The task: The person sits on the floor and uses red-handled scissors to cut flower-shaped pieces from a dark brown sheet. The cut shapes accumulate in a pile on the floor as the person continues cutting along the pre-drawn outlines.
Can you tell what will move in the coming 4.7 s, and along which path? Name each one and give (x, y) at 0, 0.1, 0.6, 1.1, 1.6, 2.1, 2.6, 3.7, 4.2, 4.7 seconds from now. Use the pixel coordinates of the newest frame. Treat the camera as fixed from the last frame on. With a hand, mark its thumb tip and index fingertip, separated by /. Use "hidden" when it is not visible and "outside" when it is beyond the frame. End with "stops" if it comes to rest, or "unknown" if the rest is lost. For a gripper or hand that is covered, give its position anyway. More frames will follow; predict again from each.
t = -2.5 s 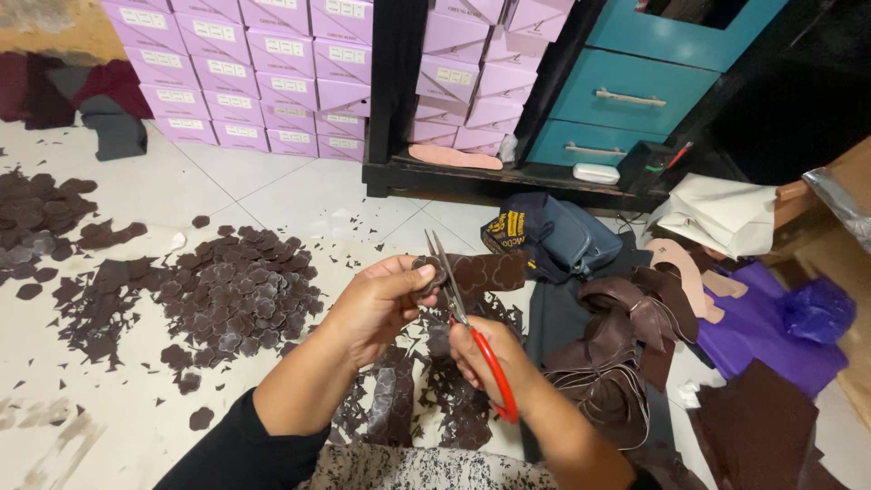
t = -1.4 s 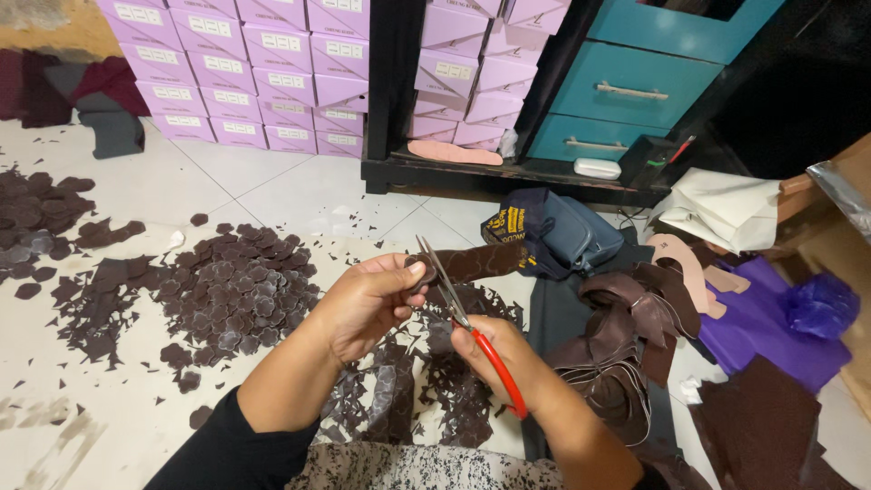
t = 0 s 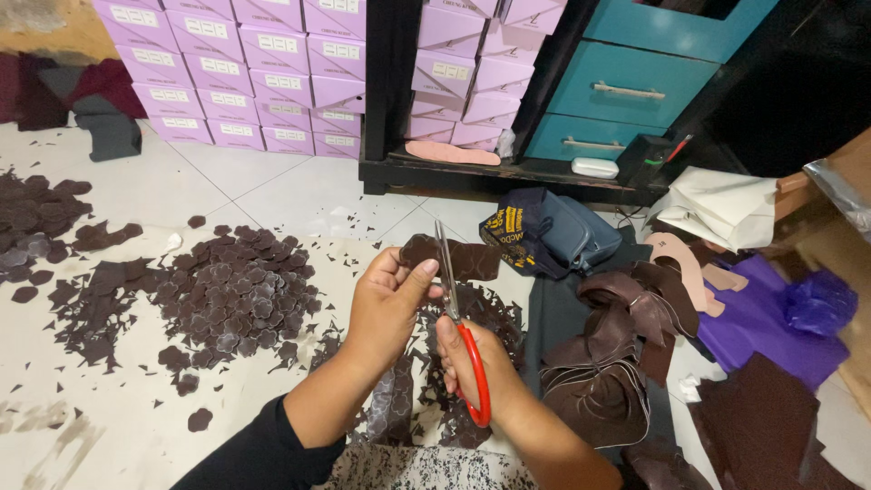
red-handled scissors: (459, 324) (457, 323) (458, 325) (460, 324) (528, 299) (522, 290) (527, 305) (538, 297) (542, 294) (539, 303)
dark brown strip with flower outlines: (455, 259) (449, 260) (457, 277) (455, 278) (457, 289) (473, 313) (481, 324) (460, 288) (454, 294) (456, 329)
left hand: (433, 265)/(430, 264) (428, 263)/(428, 262) (425, 269)/(426, 265) (421, 269)/(424, 267) (425, 275)/(419, 280) (412, 274)/(421, 281) (322, 255)/(319, 258) (458, 268)/(461, 274) (429, 294)/(427, 291) (392, 449)/(370, 384)
right hand: (445, 321)/(446, 355) (447, 321)/(445, 354) (450, 324)/(443, 354) (451, 321)/(453, 359) (482, 305)/(505, 306) (487, 303)/(501, 301) (496, 322)/(504, 324) (488, 306)/(506, 306) (493, 301)/(511, 300) (500, 311)/(518, 308)

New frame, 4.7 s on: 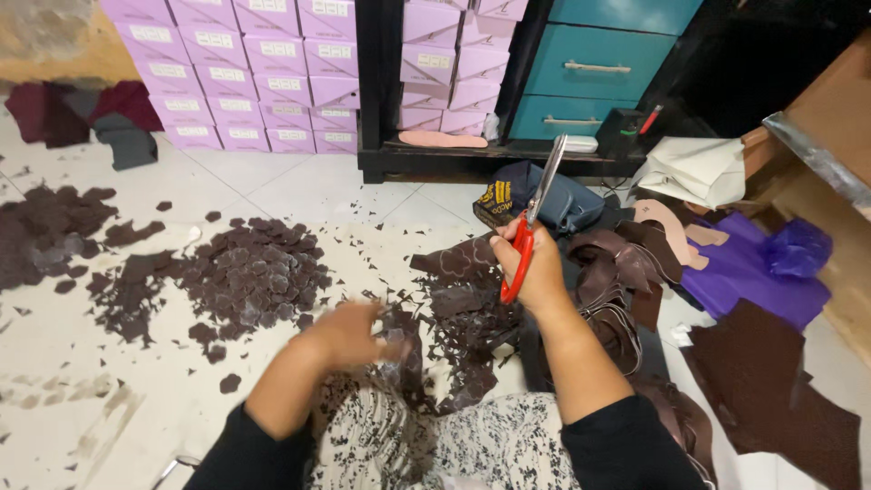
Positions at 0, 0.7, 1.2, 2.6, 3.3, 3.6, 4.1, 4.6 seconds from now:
red-handled scissors: (527, 229) (531, 228) (520, 241) (457, 273) (460, 275) (465, 285) (459, 283) (460, 278)
dark brown strip with flower outlines: (459, 259) (462, 256) (467, 269) (409, 246) (408, 247) (407, 250) (407, 252) (414, 253)
left hand: (412, 354)/(388, 313) (272, 299)/(269, 296) (470, 271)/(469, 274) (416, 228)/(425, 237) (416, 232)/(424, 238) (415, 243)/(420, 250) (417, 245)/(426, 253) (418, 237)/(430, 241)
right hand: (495, 239)/(510, 235) (495, 239)/(508, 237) (483, 251)/(497, 249) (443, 274)/(454, 299) (445, 277)/(461, 302) (448, 290)/(468, 311) (446, 286)/(457, 311) (449, 275)/(460, 305)

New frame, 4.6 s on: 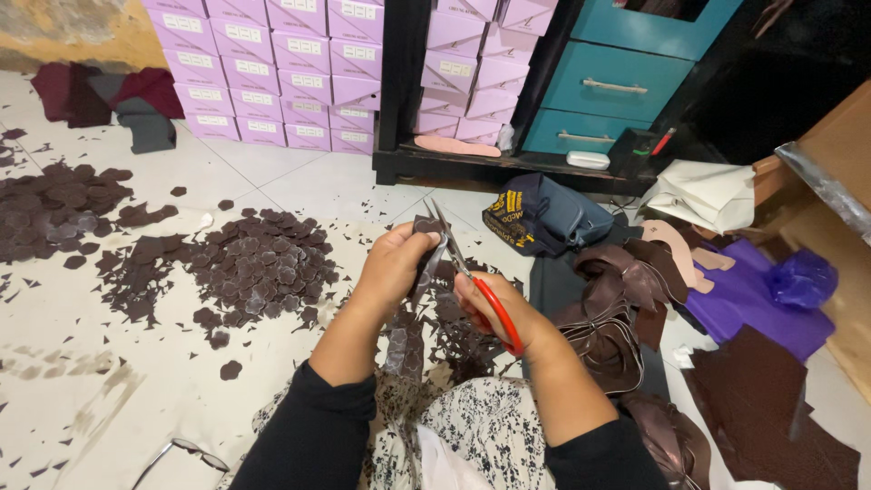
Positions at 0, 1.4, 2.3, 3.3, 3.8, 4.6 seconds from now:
red-handled scissors: (471, 278) (478, 267) (465, 275) (469, 277) (456, 287) (454, 285)
dark brown strip with flower outlines: (427, 250) (435, 240) (404, 231) (392, 211) (385, 210) (384, 209)
left hand: (433, 234)/(444, 240) (444, 233)/(450, 220) (432, 229)/(439, 227) (417, 222)/(414, 232) stops
right hand: (461, 274)/(469, 305) (469, 260)/(465, 295) (453, 268)/(451, 300) (455, 271)/(454, 306) (440, 286)/(446, 317) (438, 281)/(457, 316)

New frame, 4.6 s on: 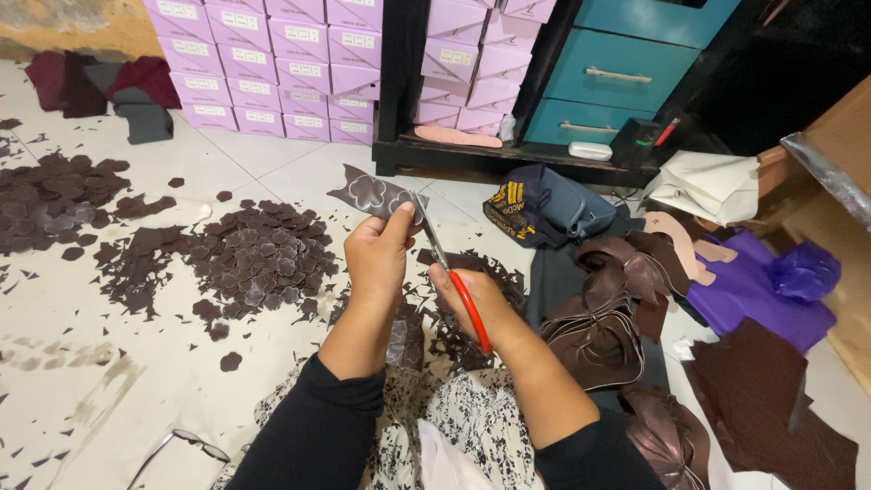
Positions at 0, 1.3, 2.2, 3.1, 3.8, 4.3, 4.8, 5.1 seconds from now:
dark brown strip with flower outlines: (378, 195) (390, 216) (382, 205) (386, 195) (407, 187) stops
left hand: (407, 206)/(413, 222) (418, 213)/(420, 220) (412, 210)/(403, 208) (421, 217)/(407, 207) (417, 217)/(408, 194) (417, 216)/(399, 191) stops

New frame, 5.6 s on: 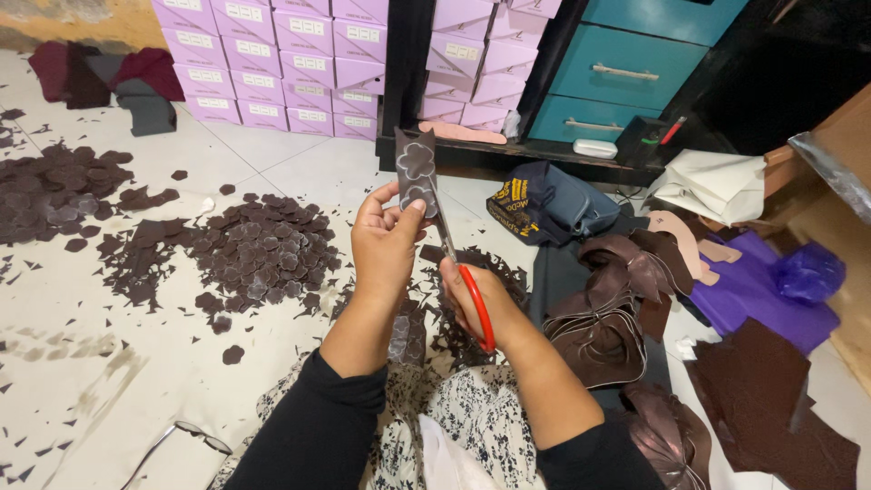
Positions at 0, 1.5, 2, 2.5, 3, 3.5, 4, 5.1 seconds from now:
left hand: (419, 204)/(407, 187) (423, 212)/(400, 185) (420, 206)/(394, 180) (421, 211)/(397, 182) (425, 213)/(405, 187) (429, 214)/(421, 207) (432, 218)/(422, 216) (435, 211)/(424, 215)
right hand: (448, 259)/(452, 300) (453, 267)/(467, 297) (452, 267)/(460, 296) (447, 271)/(460, 296) (448, 269)/(455, 292) (455, 270)/(455, 293) (463, 268)/(457, 298) (448, 255)/(447, 281)

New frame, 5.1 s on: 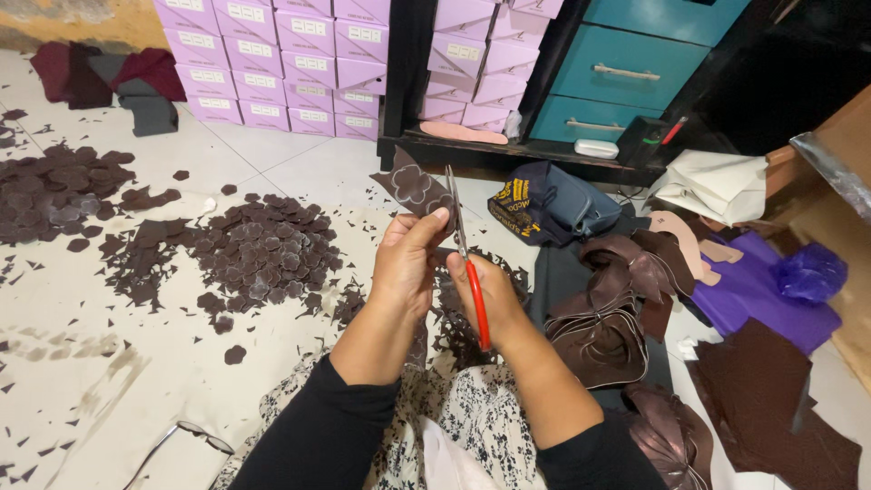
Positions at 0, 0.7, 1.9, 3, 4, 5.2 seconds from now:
dark brown strip with flower outlines: (414, 188) (413, 181) (432, 176) (444, 186) (449, 209) (448, 190)
left hand: (440, 214)/(429, 217) (422, 206)/(411, 201) (426, 207)/(415, 202) (428, 212)/(424, 206) (420, 221)/(425, 223) (439, 215)/(428, 219)
right hand: (453, 257)/(451, 282) (459, 259)/(460, 288) (451, 261)/(454, 300) (455, 264)/(459, 297) (452, 275)/(469, 305) (457, 262)/(466, 296)

